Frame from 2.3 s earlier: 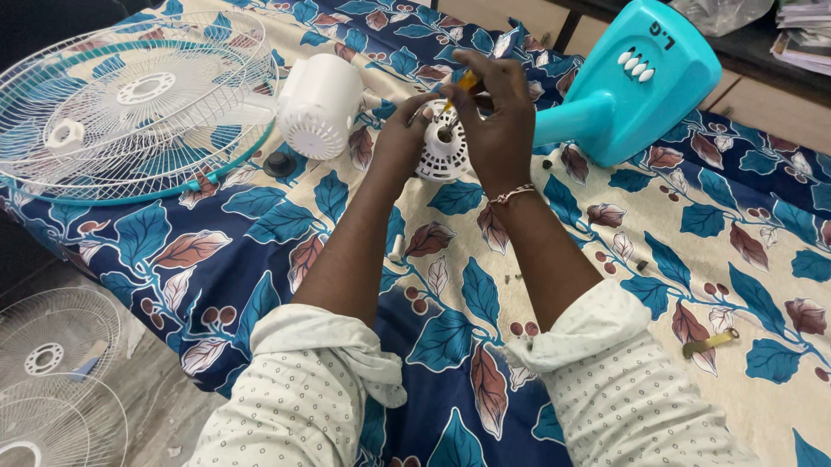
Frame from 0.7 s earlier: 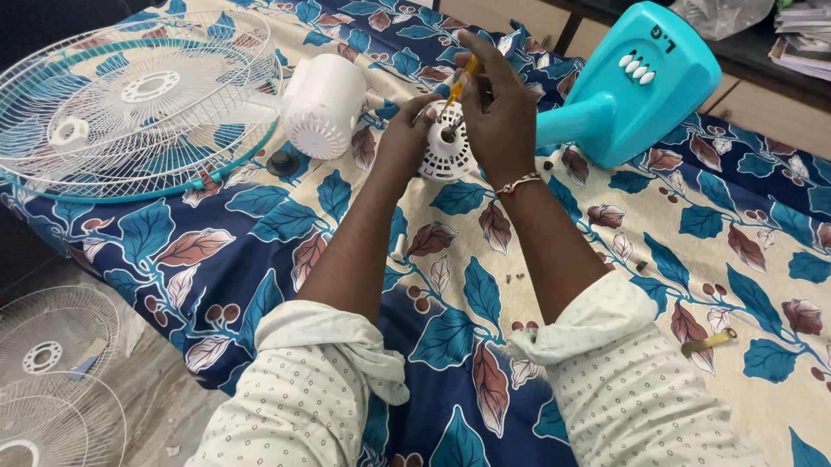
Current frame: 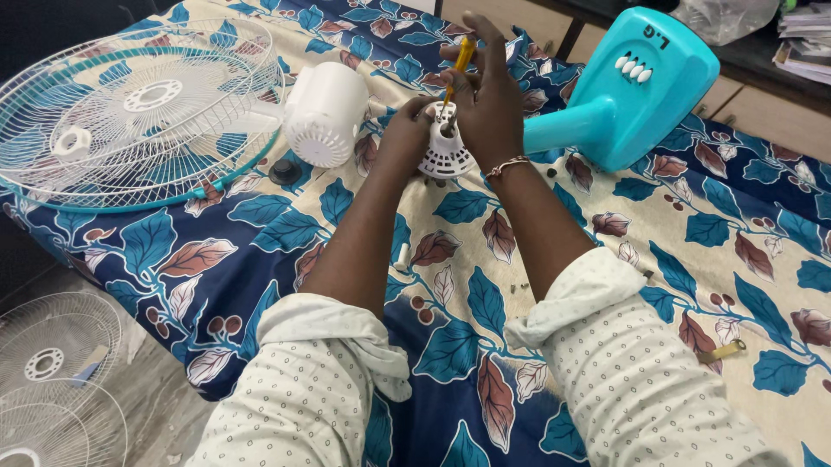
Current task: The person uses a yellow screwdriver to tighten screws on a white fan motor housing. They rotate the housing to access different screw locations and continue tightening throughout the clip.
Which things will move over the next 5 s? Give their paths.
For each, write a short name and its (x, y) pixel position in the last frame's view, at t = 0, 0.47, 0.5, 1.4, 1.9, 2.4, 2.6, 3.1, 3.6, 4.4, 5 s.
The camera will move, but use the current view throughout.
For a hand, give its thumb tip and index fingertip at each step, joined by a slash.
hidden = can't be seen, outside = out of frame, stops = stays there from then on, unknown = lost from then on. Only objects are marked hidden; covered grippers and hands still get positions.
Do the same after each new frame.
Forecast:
yellow screwdriver: (458, 69) (447, 55) (445, 54) (463, 77) (456, 65) (463, 73) (461, 71) (459, 76) (462, 84) (467, 71) (471, 44)
left hand: (433, 108)/(438, 101) (437, 110)/(437, 100) (437, 109)/(437, 100) (437, 106)/(438, 97) (437, 105)/(439, 96) (436, 108)/(439, 97) (437, 106)/(439, 95) (437, 106)/(438, 96) (436, 107)/(439, 98) (437, 73)/(441, 49) (477, 52)/(479, 15)
right hand: (446, 73)/(464, 23) (430, 62)/(440, 22) (430, 62)/(438, 21) (465, 70)/(475, 23) (448, 70)/(457, 25) (461, 68)/(470, 24) (452, 76)/(464, 35) (445, 81)/(458, 44) (463, 71)/(470, 31) (461, 72)/(482, 19) (468, 85)/(485, 34)

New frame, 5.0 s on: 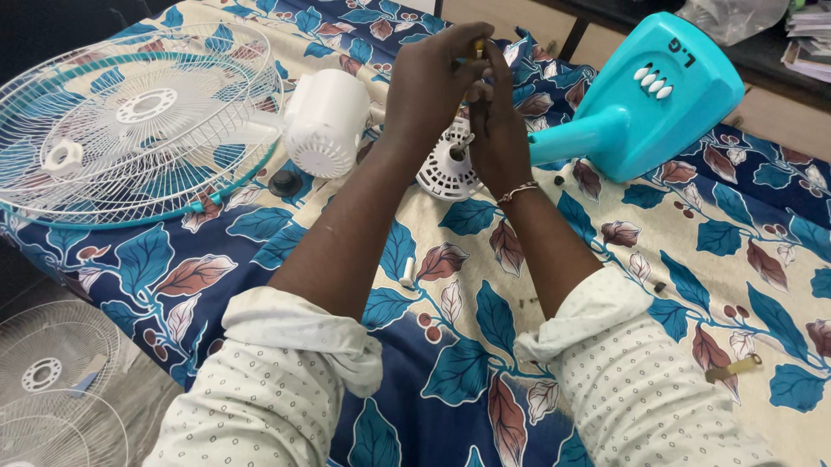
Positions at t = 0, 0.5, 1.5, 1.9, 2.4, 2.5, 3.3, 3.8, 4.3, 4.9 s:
yellow screwdriver: (478, 54) (466, 88) (473, 61) (475, 50) (475, 55) (478, 58) (465, 48) (457, 84) (457, 93) (475, 67)
left hand: (484, 64)/(486, 25) (488, 67)/(482, 35) (497, 69)/(492, 38) (480, 51)/(486, 27) (477, 58)/(482, 27) (490, 62)/(485, 33) (466, 49)/(471, 33) (468, 57)/(461, 18) (474, 57)/(469, 30) (479, 41)/(486, 18)
right hand: (474, 96)/(492, 45) (435, 181)/(470, 113) (430, 167)/(453, 116) (427, 168)/(455, 115) (428, 167)/(456, 116) (429, 168)/(454, 119) (429, 165)/(462, 115) (429, 164)/(461, 120) (430, 162)/(465, 126) (429, 164)/(466, 130)

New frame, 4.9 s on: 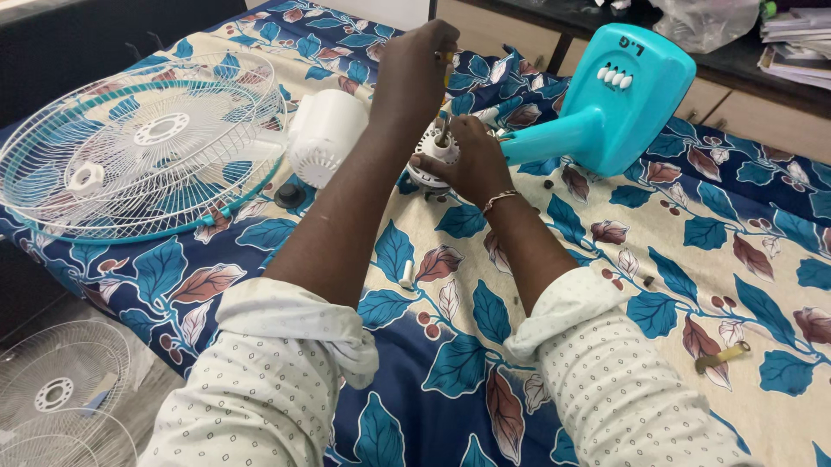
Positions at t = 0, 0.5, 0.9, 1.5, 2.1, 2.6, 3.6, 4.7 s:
yellow screwdriver: (447, 75) (433, 93) (442, 88) (447, 60) (443, 66) (446, 91) (447, 77) (440, 98)
left hand: (449, 52)/(453, 32) (442, 65)/(429, 35) (463, 73)/(451, 42) (457, 61)/(445, 32) (457, 63)/(449, 42) (464, 67)/(454, 49) (450, 57)/(454, 41) (450, 75)/(458, 48)
right hand: (411, 165)/(444, 134) (410, 164)/(442, 126) (412, 163)/(443, 126) (412, 163)/(444, 134) (413, 163)/(443, 126) (410, 163)/(445, 106) stops

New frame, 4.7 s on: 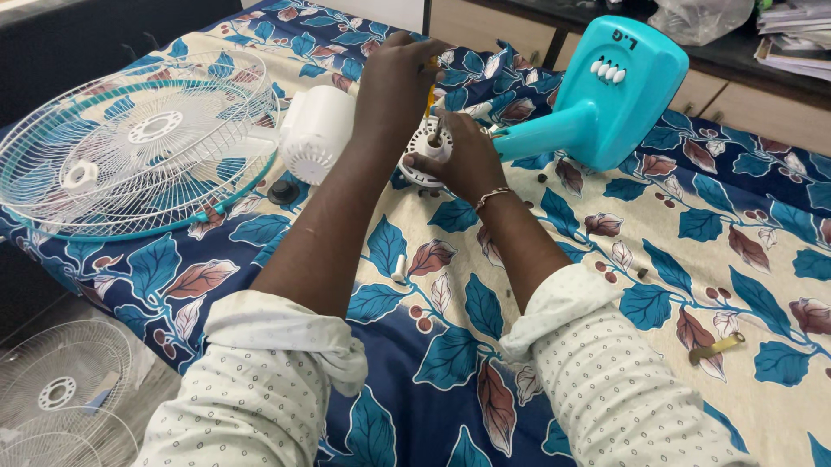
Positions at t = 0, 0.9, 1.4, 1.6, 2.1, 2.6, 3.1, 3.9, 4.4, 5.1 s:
yellow screwdriver: (430, 96) (426, 93) (433, 85) (434, 73) (442, 62) (425, 89) (427, 100) (428, 100) (425, 101) (405, 130)
left hand: (439, 73)/(446, 46) (438, 68)/(436, 45) (441, 70)/(440, 38) (457, 76)/(440, 48) (450, 65)/(452, 45) (426, 62)/(436, 46) (433, 75)/(445, 56) (437, 78)/(443, 54) (431, 84)/(441, 59) (376, 127)/(385, 133)

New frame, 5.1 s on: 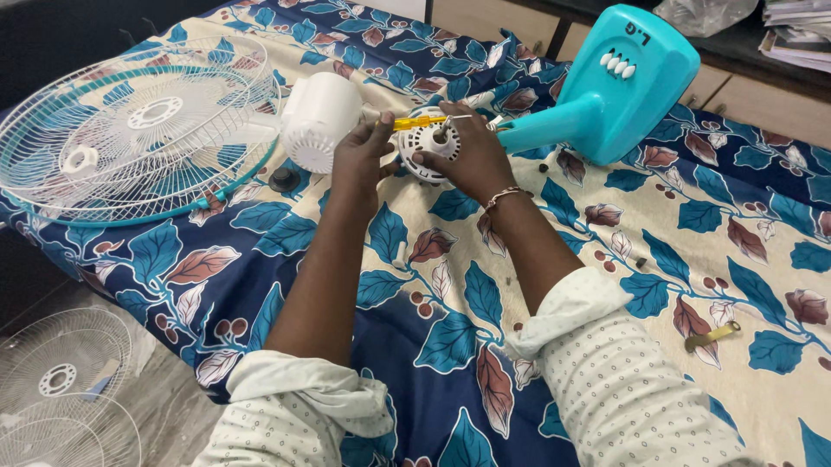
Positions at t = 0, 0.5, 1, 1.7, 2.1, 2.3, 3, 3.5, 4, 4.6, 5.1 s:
yellow screwdriver: (415, 122) (394, 148) (391, 193) (396, 182) (401, 204) stops
small metal screw: hidden (493, 269) (493, 269) (493, 269) (493, 269) (493, 269) (493, 269) (489, 259) (432, 181) (464, 144) (454, 138)
left hand: (386, 119)/(394, 125) (365, 153)/(389, 157) (370, 163)/(377, 164) (379, 144)/(393, 151) (405, 164)/(421, 181) (406, 165)/(421, 175) (403, 161)/(419, 176) (403, 165)/(419, 172) (403, 166)/(425, 171) (403, 162)/(424, 170) (401, 158)/(423, 167)
right hand: (413, 163)/(443, 106) (417, 191)/(429, 114) (422, 202)/(430, 122) (416, 209)/(432, 115) (420, 194)/(430, 106) (424, 197)/(427, 110) (472, 191)/(477, 168) (495, 264)/(491, 255) (435, 192)/(442, 176) (468, 151)/(492, 134) (458, 148)/(467, 111)

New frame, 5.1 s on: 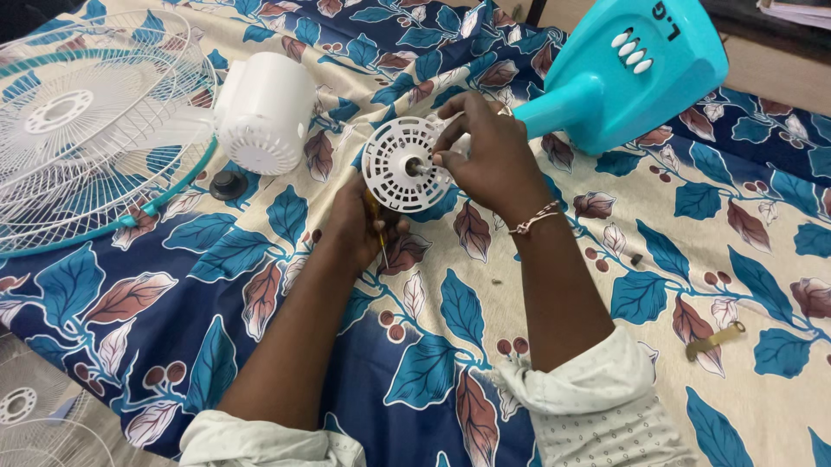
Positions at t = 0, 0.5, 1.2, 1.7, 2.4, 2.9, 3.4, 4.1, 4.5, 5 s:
yellow screwdriver: (378, 223) (378, 222) (377, 221) (377, 219) (378, 215) (381, 217) (374, 212) (418, 218) (466, 158) (474, 92)
white perforated fan motor housing: (408, 165) (407, 164) (405, 156) (405, 153) stops
right hand: (436, 161)/(446, 116) (438, 154)/(435, 117) (432, 150)/(442, 112) (429, 150)/(440, 111) (418, 141)/(434, 110) (433, 149)/(453, 112) (380, 243)/(392, 218) (454, 244)/(419, 197) (477, 214)/(468, 117) (451, 115)/(515, 48)

